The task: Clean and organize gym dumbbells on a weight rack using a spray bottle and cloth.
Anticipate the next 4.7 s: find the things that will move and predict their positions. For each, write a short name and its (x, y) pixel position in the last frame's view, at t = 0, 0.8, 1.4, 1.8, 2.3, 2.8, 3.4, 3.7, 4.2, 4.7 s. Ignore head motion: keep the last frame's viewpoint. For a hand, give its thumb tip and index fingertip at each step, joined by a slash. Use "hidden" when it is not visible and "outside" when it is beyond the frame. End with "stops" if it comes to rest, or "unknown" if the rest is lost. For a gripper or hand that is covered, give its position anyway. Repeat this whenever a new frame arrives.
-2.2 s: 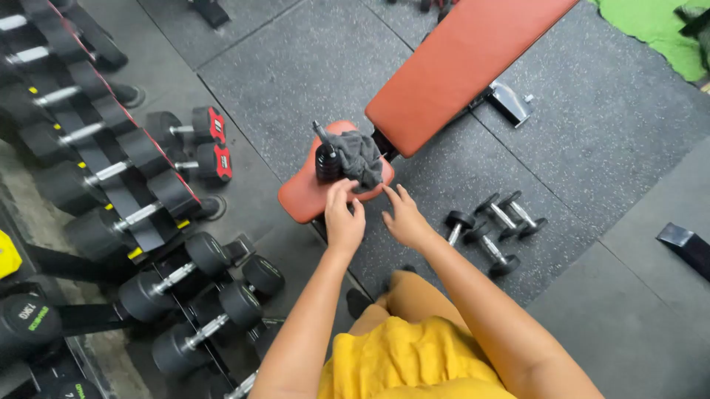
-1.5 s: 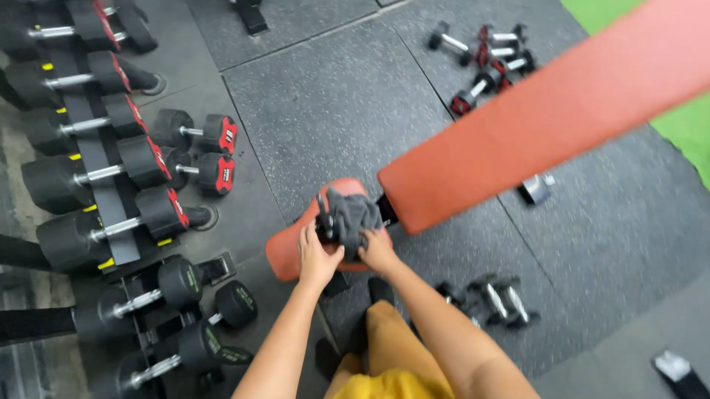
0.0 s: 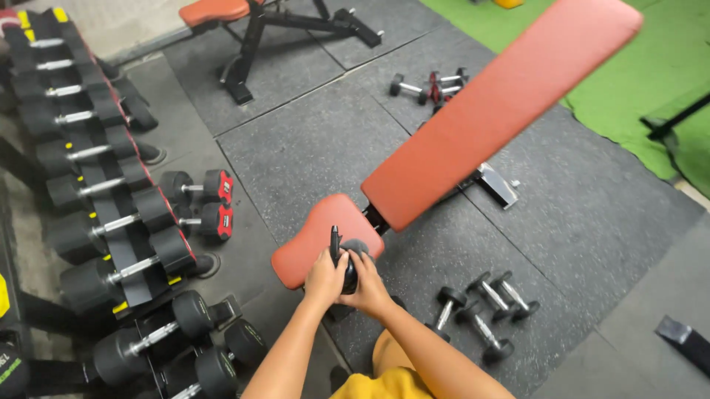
black spray bottle: (343, 266) (421, 391) outside outside outside outside outside outside outside outside
gray cleaning cloth: (356, 253) (438, 392) outside outside outside outside outside outside outside outside
left hand: (345, 255)/(339, 252) (431, 366)/(400, 327) outside outside outside outside outside outside outside outside
right hand: (336, 301)/(350, 250) outside/(415, 350) outside outside outside outside outside outside outside outside

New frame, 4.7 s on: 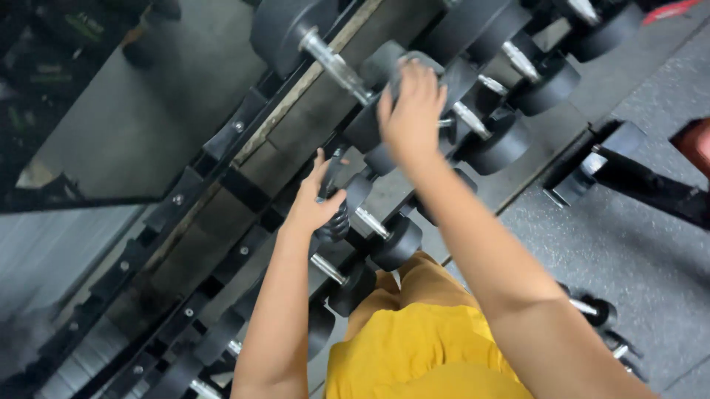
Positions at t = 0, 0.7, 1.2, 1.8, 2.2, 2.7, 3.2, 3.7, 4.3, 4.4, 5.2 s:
black spray bottle: (333, 208) (319, 220) (318, 225) (322, 222) (330, 210) (338, 199) (329, 206) (313, 213) (266, 163) (271, 157) (274, 172)
gray cleaning cloth: (399, 75) (377, 105) (380, 118) (419, 203) (409, 96) (387, 126) (406, 114) (332, 142) (313, 24) (309, 24) (309, 52)
left hand: (342, 194)/(343, 161) (335, 204)/(336, 174) (336, 206)/(340, 179) (339, 214)/(353, 187) (347, 203)/(356, 167) (349, 198)/(350, 153) (350, 193)/(351, 158) (337, 193)/(333, 176) (279, 140)/(240, 84) (285, 142)/(255, 84) (279, 151)/(266, 111)
right hand: (385, 96)/(404, 60) (381, 94)/(410, 81) (368, 132)/(389, 106) (467, 181)/(452, 175) (375, 131)/(395, 104) (379, 104)/(379, 113) (425, 114)/(412, 115) (368, 135)/(342, 129) (263, 49)/(277, 16) (271, 34)/(297, 2) (288, 71)/(293, 34)

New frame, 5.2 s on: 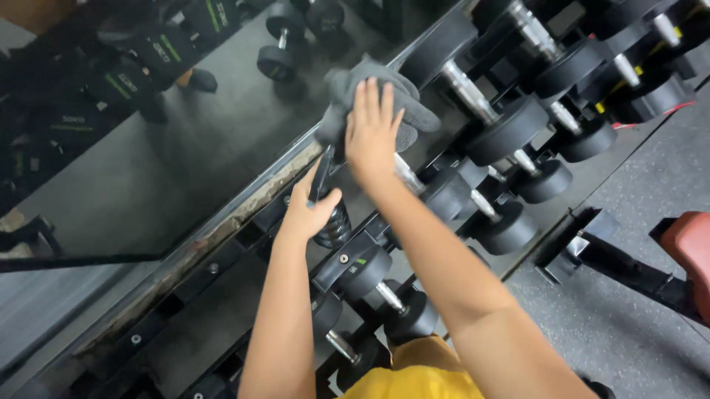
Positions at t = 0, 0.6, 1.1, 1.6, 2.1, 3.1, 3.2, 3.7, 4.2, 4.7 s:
black spray bottle: (330, 213) (328, 222) (333, 203) (335, 207) (373, 249) (365, 250) (367, 249) (379, 250) (372, 255) (377, 312)
gray cleaning cloth: (375, 102) (373, 102) (341, 116) (376, 103) (532, 113) (413, 151) (429, 176) (379, 178) (423, 141) (416, 316)
left hand: (337, 192)/(327, 153) (342, 214)/(331, 161) (343, 196)/(320, 136) (344, 204)/(325, 145) (383, 253)/(387, 199) (376, 252)/(379, 205) (377, 250)/(379, 205) (391, 256)/(390, 211) (382, 260)/(380, 219) (389, 314)/(401, 281)
right hand: (352, 118)/(362, 86) (333, 118)/(354, 79) (344, 84)/(349, 86) (399, 103)/(393, 104) (565, 112)/(533, 108) (368, 135)/(398, 114) (365, 161)/(388, 129) (352, 155)/(358, 152) (389, 156)/(395, 138) (435, 278)/(426, 279)

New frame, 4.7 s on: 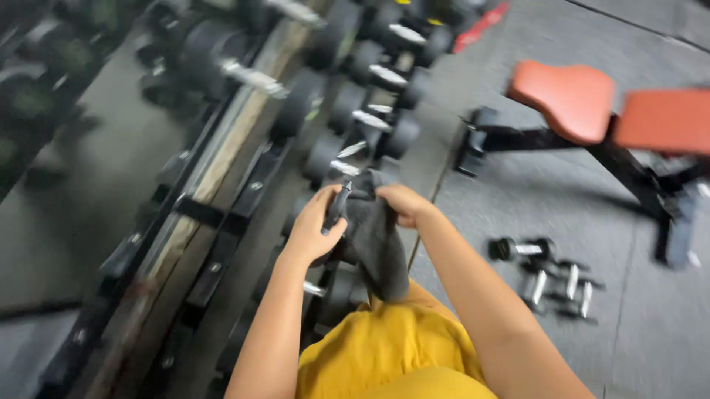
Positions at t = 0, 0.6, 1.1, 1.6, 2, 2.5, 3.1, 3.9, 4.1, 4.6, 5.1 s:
black spray bottle: (332, 222) (546, 213) (612, 213) (625, 166) (610, 103) (604, 88) (646, 46) (613, 80) (608, 72) stops
gray cleaning cloth: (375, 233) (561, 218) (628, 217) (642, 181) (614, 136) (631, 125) (656, 76) (626, 104) (621, 99) stops
left hand: (342, 219)/(339, 188) (571, 221)/(590, 186) (643, 220)/(664, 185) (657, 165)/(681, 137) (648, 96)/(657, 71) (645, 71)/(641, 34) (690, 29)/(680, 2) (625, 83)/(620, 44) (607, 91)/(596, 54) (512, 78)/(499, 51) (373, 96)/(359, 74)
right hand: (375, 194)/(369, 200) (600, 223)/(592, 203) (663, 219)/(656, 200) (691, 161)/(672, 156) (679, 108)/(649, 107) (678, 105)/(667, 107) (662, 80)/(669, 66) (602, 103)/(605, 105) (591, 106)/(585, 110) (500, 93)/(488, 97) (378, 98)/(367, 106)

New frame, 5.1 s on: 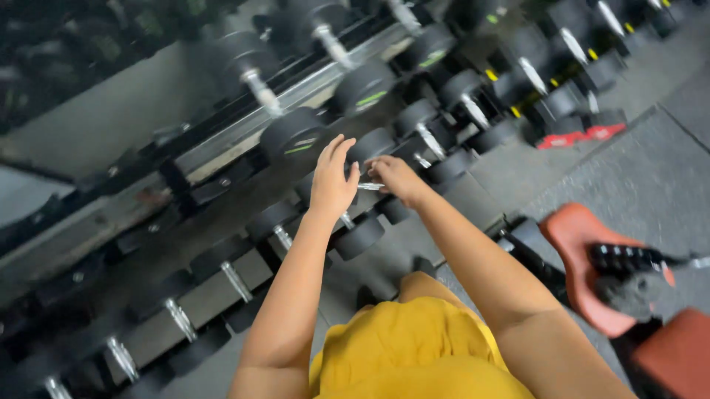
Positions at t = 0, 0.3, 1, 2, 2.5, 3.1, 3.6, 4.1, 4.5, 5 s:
large round black dumbbell with chrome handle: (262, 93) (262, 93) (249, 104) (273, 103) (290, 103) (278, 100) (265, 108) stops
left hand: (355, 165)/(351, 140) (304, 159)/(293, 135) (300, 147)/(245, 116) (318, 143)/(284, 119) (316, 142)/(277, 120) (282, 161)/(245, 134) (270, 172)/(234, 147) (302, 147)/(270, 123) (301, 149)/(274, 128) (290, 151)/(261, 130)
right hand: (375, 164)/(366, 164) (326, 131)/(316, 132) (245, 107)/(248, 110) (255, 119)/(262, 115) (279, 115)/(286, 121) (258, 114)/(274, 118) (241, 121)/(255, 122) (236, 117)/(247, 118) (230, 109)/(227, 116) (238, 119)/(247, 118)

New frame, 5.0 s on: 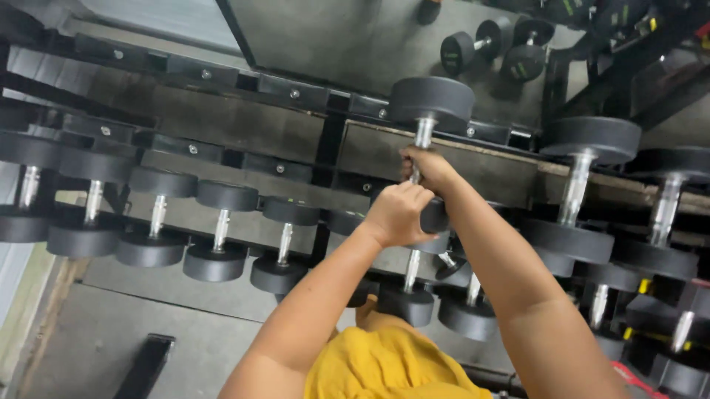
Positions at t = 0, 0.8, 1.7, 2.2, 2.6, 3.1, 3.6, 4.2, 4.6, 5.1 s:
large round black dumbbell with chrome handle: (420, 153) (382, 143) (400, 136) (383, 145) (382, 149) (385, 146) (368, 135) (354, 122) (348, 132) (342, 129)
left hand: (433, 235)/(429, 202) (358, 216)/(359, 176) (409, 216)/(410, 183) (407, 202)/(407, 193) (403, 215)/(405, 200) (387, 224)/(391, 207) (346, 210)/(370, 173) (326, 194)/(344, 155) (363, 215)/(369, 183) (355, 211)/(359, 185)
right hand: (401, 150)/(409, 156) (370, 147)/(373, 157) (414, 152)/(417, 152) (381, 146)/(387, 166) (365, 135)/(363, 145) (374, 143)/(379, 148) (364, 136)/(368, 145) (343, 124)/(354, 127) (356, 138)/(352, 147) (329, 120)/(343, 131)

